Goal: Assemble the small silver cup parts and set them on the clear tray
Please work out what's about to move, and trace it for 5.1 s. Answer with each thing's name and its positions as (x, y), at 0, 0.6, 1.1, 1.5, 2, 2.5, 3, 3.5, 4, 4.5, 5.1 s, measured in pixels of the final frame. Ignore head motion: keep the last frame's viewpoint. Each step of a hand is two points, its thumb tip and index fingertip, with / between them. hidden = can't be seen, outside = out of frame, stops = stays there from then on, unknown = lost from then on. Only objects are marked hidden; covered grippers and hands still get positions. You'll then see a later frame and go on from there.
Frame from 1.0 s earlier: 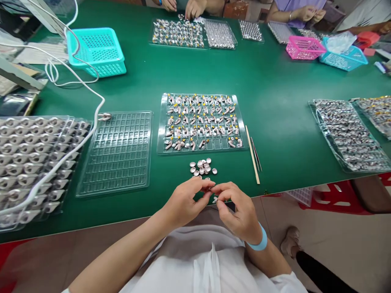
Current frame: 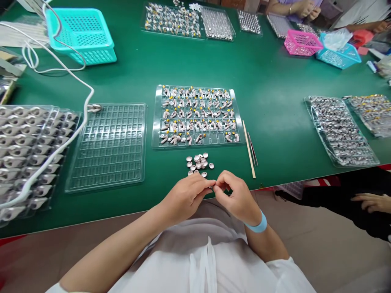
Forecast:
left hand: (208, 189)/(218, 185) (210, 184)/(213, 183) (209, 184)/(212, 185) (210, 185)/(213, 186) (208, 185)/(214, 184) (207, 187)/(214, 187) (214, 191)/(212, 194) (216, 193)/(216, 188) (213, 190)/(211, 187) (210, 187)/(214, 182) (210, 187)/(215, 182)
right hand: (217, 187)/(220, 192) (223, 190)/(217, 179) (216, 191)/(212, 185) (218, 190)/(216, 187) (218, 187)/(217, 183) (218, 188)/(216, 184) (219, 188)/(216, 185) (218, 190)/(218, 187) (221, 187)/(219, 184) (218, 194)/(215, 192) (218, 193)/(216, 193)

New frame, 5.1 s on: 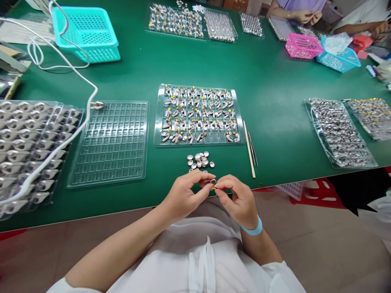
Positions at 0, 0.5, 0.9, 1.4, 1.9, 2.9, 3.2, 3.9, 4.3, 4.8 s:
left hand: (210, 185)/(215, 181) (209, 185)/(214, 180) (210, 187)/(215, 182) (211, 187)/(214, 183) (211, 186)/(214, 185) (212, 189)/(219, 187) (212, 191)/(220, 191) (214, 187)/(218, 184) (212, 189)/(217, 185) (212, 183)/(213, 184)

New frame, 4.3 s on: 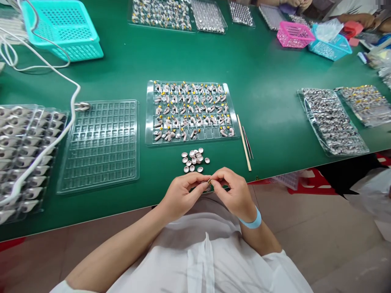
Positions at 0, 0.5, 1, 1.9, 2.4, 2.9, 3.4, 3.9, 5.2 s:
small round silver cup: (210, 181) (206, 179) (205, 175) (210, 177) (210, 177) (210, 176) (209, 175) (212, 178) (208, 182)
silver housing with yellow tab: (209, 186) (207, 185) (203, 182) (212, 180) (210, 179) (212, 179) (209, 179) (211, 181) (209, 184)
left hand: (208, 184)/(213, 181) (207, 179)/(208, 180) (207, 174)/(209, 173) (209, 177)/(211, 176) (209, 178)/(211, 177) (209, 176)/(210, 175) (209, 175)/(210, 174) (212, 180)/(213, 182) (208, 181)/(212, 182)
right hand: (214, 181)/(212, 184) (214, 180)/(209, 180) (211, 189)/(212, 182) (214, 183)/(213, 178) (213, 183)/(212, 178) (215, 183)/(215, 178) (218, 185)/(211, 183) (217, 182)/(211, 178) (214, 185)/(208, 181)

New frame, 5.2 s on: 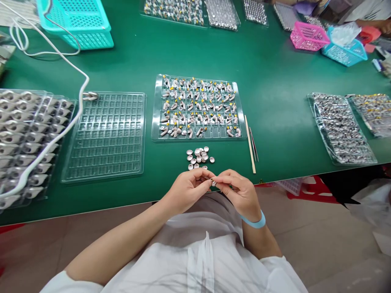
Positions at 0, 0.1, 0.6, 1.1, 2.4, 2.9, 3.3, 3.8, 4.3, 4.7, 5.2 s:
right hand: (219, 185)/(213, 181) (219, 185)/(213, 181) (219, 183)/(215, 182) (218, 183)/(214, 181) (222, 184)/(218, 182) (221, 185)/(217, 182) (221, 184)/(216, 180) (217, 187)/(217, 181) (224, 184)/(222, 183) (217, 184)/(216, 185) (217, 185)/(215, 187)

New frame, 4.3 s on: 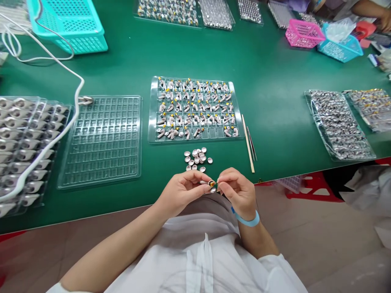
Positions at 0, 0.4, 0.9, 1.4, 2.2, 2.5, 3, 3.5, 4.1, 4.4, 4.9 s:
left hand: (212, 187)/(211, 183) (210, 188)/(211, 184) (208, 189)/(212, 187) (206, 187)/(212, 189) (210, 188)/(212, 186) (208, 188)/(212, 186) (207, 187)/(211, 186) (212, 185)/(212, 182) (211, 179)/(210, 177) (212, 184)/(212, 180) (212, 186)/(213, 184)
right hand: (221, 185)/(220, 183) (215, 185)/(214, 185) (215, 186)/(213, 188) (213, 186)/(213, 189) (215, 184)/(214, 186) (215, 184)/(214, 188) (214, 184)/(214, 186) (215, 181)/(215, 184) (218, 185)/(214, 179) (218, 182)/(217, 185) (217, 183)/(216, 185)

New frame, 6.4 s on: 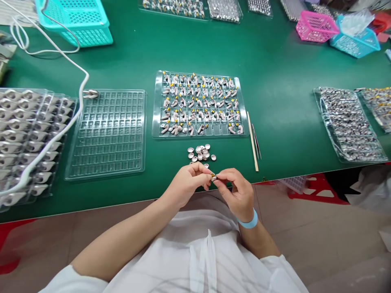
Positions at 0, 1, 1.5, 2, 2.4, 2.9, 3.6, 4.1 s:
left hand: (211, 180)/(209, 177) (216, 176)/(214, 177) (216, 178)/(211, 176) (216, 177)/(212, 176) (216, 178)/(212, 176) (215, 179)/(212, 177) (217, 177)/(216, 178) (217, 176)/(219, 178)
right hand: (218, 182)/(217, 179) (218, 175)/(216, 172) (219, 178)/(213, 172) (221, 178)/(214, 171) (220, 179)/(213, 172) (219, 180)/(214, 173) (224, 172)/(216, 170) (224, 172)/(214, 169)

